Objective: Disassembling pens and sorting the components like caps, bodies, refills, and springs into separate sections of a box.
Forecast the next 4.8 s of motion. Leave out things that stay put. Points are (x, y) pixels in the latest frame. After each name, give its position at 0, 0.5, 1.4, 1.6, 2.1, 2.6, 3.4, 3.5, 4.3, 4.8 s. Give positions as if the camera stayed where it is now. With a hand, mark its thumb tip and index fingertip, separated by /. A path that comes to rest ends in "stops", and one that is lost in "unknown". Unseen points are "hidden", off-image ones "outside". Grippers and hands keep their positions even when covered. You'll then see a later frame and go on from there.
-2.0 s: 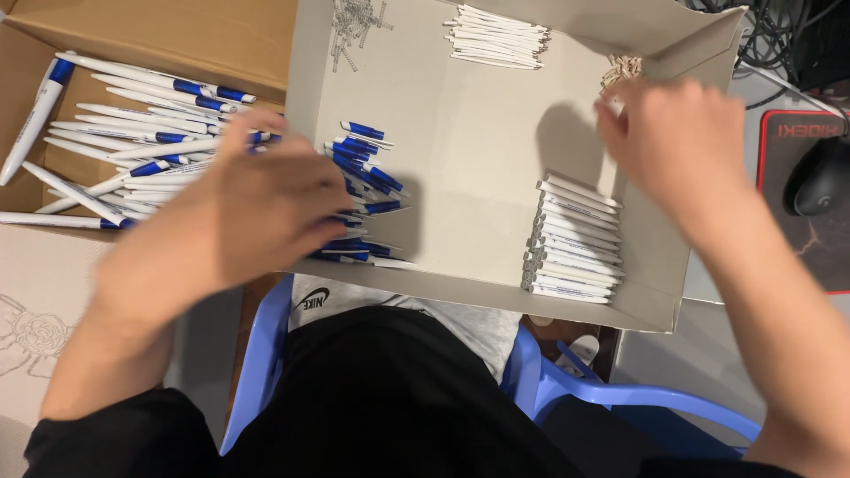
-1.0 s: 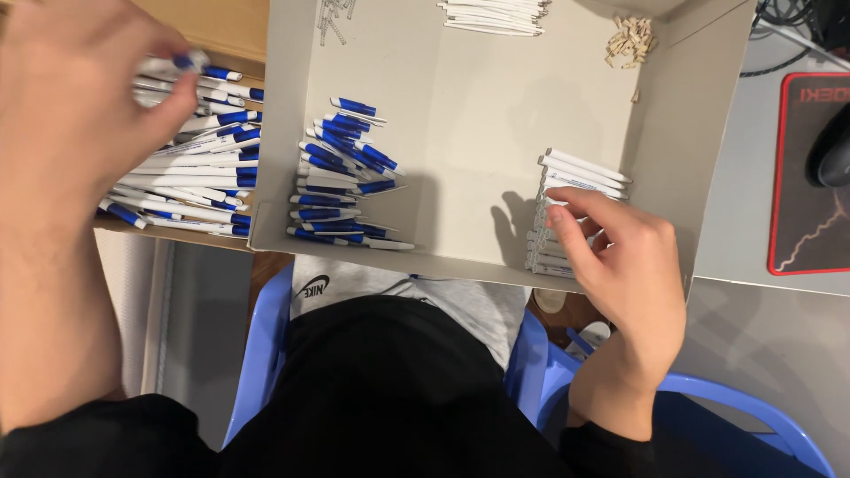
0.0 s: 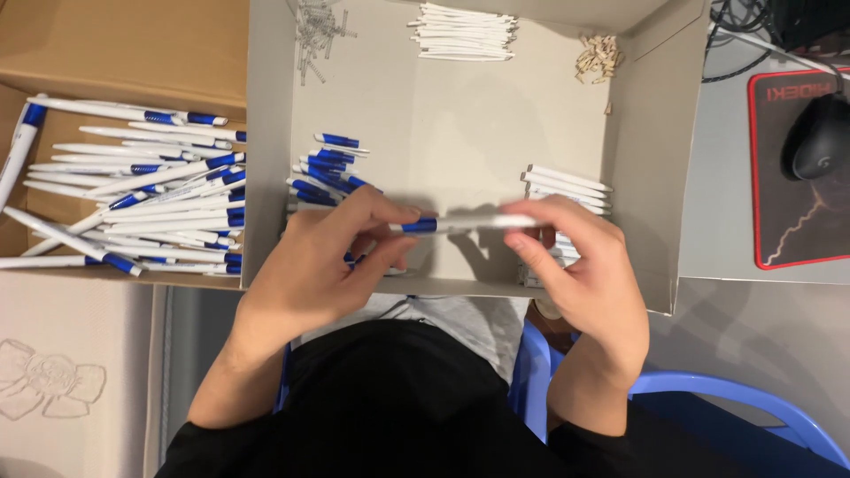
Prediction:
white pen barrel: (486, 222) (489, 229) (490, 238) (492, 237) (495, 243) (496, 233) stops
blue pen cap with white clip: (417, 226) (419, 218) (419, 237) (425, 235) (427, 245) (421, 234) stops
left hand: (406, 241)/(412, 222) (412, 239)/(423, 194) (419, 244)/(424, 229) (418, 239)/(421, 228) (430, 253)/(410, 247) (420, 242)/(428, 221) (412, 242)/(421, 229) stops
right hand: (512, 235)/(509, 205) (526, 230)/(524, 263) (523, 235)/(522, 267) (523, 236)/(525, 270) (524, 243)/(523, 266) (520, 241)/(517, 239) (527, 240)/(531, 239) (529, 241)/(528, 236) (531, 242)/(529, 236) (530, 237)/(529, 250)

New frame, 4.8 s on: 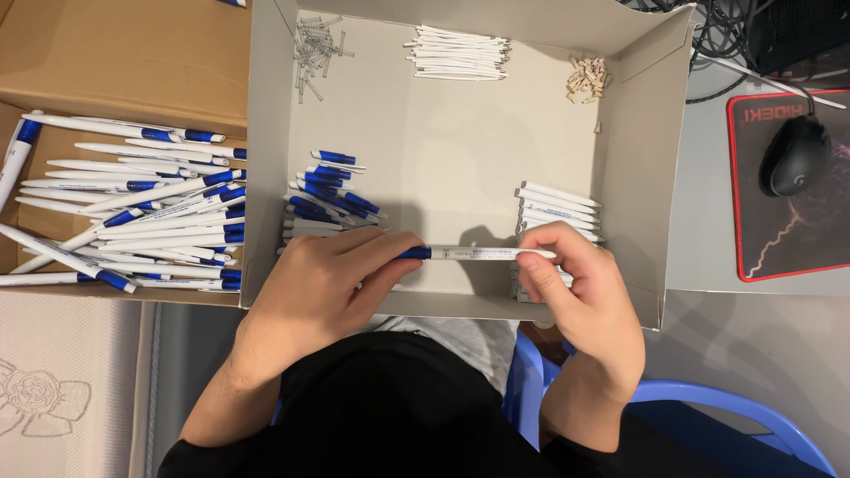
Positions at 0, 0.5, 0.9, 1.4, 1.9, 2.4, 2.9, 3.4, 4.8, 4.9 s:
white pen barrel: (493, 254) (492, 260) (493, 254) (494, 255) (493, 259) (507, 247) (519, 245) (518, 242) (505, 260) (507, 260)
blue pen cap with white clip: (416, 252) (417, 255) (417, 253) (418, 254) (420, 256) (417, 252) (403, 246) stops
thin white ink refill: hidden hidden hidden hidden hidden hidden (451, 245) (449, 242) (427, 253) (428, 253)
left hand: (412, 262)/(418, 247) (412, 263)/(420, 250) (412, 263)/(418, 247) (413, 264)/(418, 252) (413, 265)/(418, 254) (410, 262)/(420, 243) (390, 258)/(408, 230) (376, 261)/(411, 212) (394, 258)/(409, 246) (397, 258)/(406, 247)
right hand: (526, 254)/(525, 266) (535, 245)/(540, 297) (519, 261)/(519, 255) (519, 260)/(517, 263) (524, 254)/(516, 280) (528, 252)/(521, 245) (537, 249)/(531, 244) (537, 248)/(530, 246) (517, 266)/(517, 261) (518, 266)/(519, 260)

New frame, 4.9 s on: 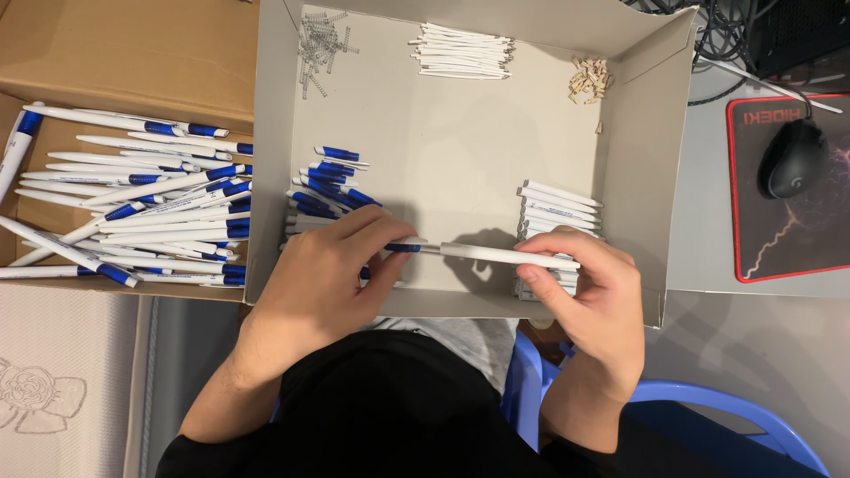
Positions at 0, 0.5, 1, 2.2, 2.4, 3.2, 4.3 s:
white pen barrel: (510, 256) (540, 247) (575, 240) (564, 280) (561, 281) hidden hidden
blue pen cap with white clip: (405, 246) (405, 248) (402, 245) (404, 245) (405, 247) (420, 264) (412, 253)
thin white ink refill: (432, 248) (446, 247) (458, 241) (472, 240) (470, 243) (486, 273) (474, 262)
small metal spring: hidden hidden hidden (503, 237) (503, 239) (518, 279) (509, 266)
left hand: (400, 253)/(410, 242) (403, 256)/(410, 245) (401, 254)/(409, 241) (403, 255)/(415, 240) (405, 256)/(416, 242) (420, 268)/(424, 261) (413, 256)/(416, 254)
right hand: (521, 262)/(522, 256) (553, 249)/(554, 241) (595, 237)/(584, 235) (596, 290)/(589, 281) (604, 287)/(604, 290) (567, 286)/(554, 278) (532, 275)/(532, 280)

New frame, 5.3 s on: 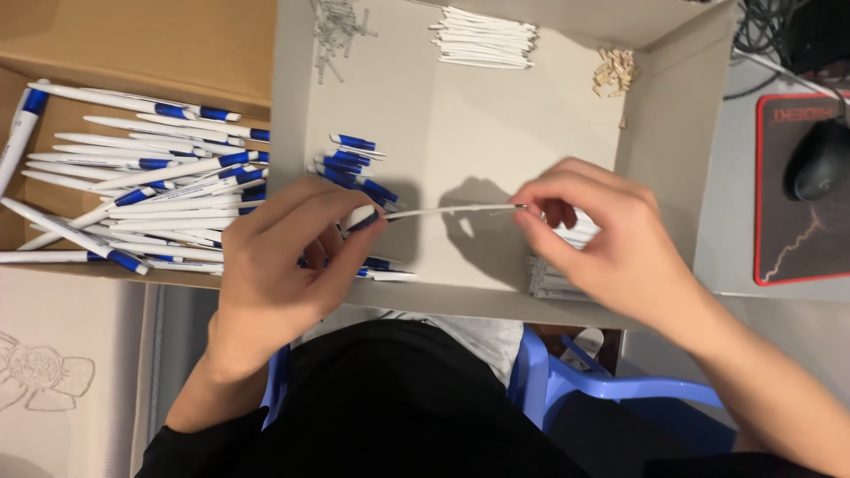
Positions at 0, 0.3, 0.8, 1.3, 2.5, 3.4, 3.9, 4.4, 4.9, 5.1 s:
blue pen cap with white clip: (361, 219) (345, 224) (352, 223) (360, 219) (375, 229) (391, 236) (422, 237) (471, 256) (482, 254) (479, 250)
thin white ink refill: (449, 210) (440, 214) (434, 214) (404, 219) (494, 72) (485, 67) stops
left hand: (371, 223)/(372, 216) (362, 224)/(362, 224) (368, 233)/(357, 217) (370, 227)/(365, 213) (384, 236)/(380, 225) (394, 244)/(391, 232) (422, 256)/(409, 235) (475, 270)/(483, 249) (462, 256)/(495, 237) (464, 254)/(496, 231)
right hand: (523, 216)/(512, 214) (423, 131)/(424, 139) (352, 54)/(350, 50) (425, 206)/(410, 206) (502, 72)/(528, 104) (511, 124)/(494, 88) (507, 258)/(473, 215) (484, 274)/(450, 262) (484, 277)/(462, 273) (486, 274)/(455, 269)

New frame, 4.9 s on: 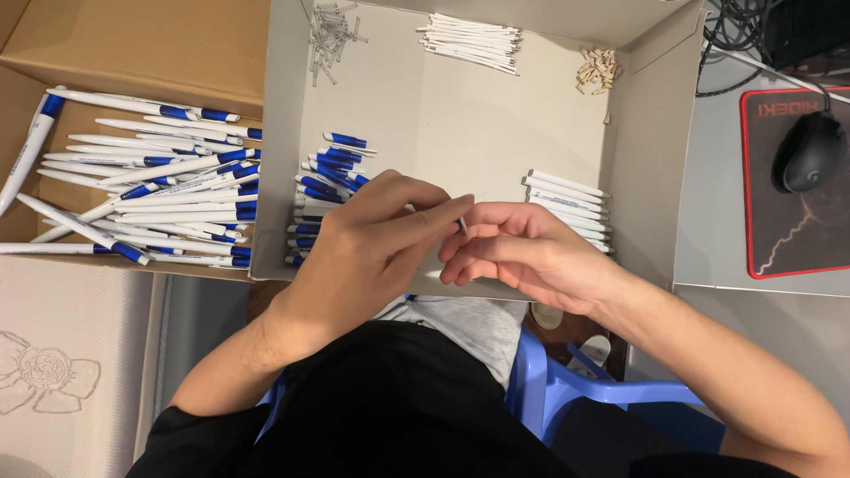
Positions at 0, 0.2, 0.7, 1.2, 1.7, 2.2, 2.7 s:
blue pen cap with white clip: (461, 226) (458, 221) (446, 220) (343, 179) hidden hidden hidden
small beige plastic clicker piece: hidden hidden (459, 239) (451, 247) (585, 58) hidden hidden
left hand: (441, 226)/(469, 204) (442, 223)/(470, 197) (427, 220)/(438, 204) (324, 194)/(344, 172) (280, 194)/(282, 240) (328, 210)/(322, 204) (141, 144)/(137, 135)
right hand: (466, 250)/(444, 246) (467, 248)/(437, 244) (464, 246)/(437, 247) (458, 250)/(439, 250) (597, 73)/(587, 70) (654, 89)/(631, 85) (539, 236)/(536, 234)

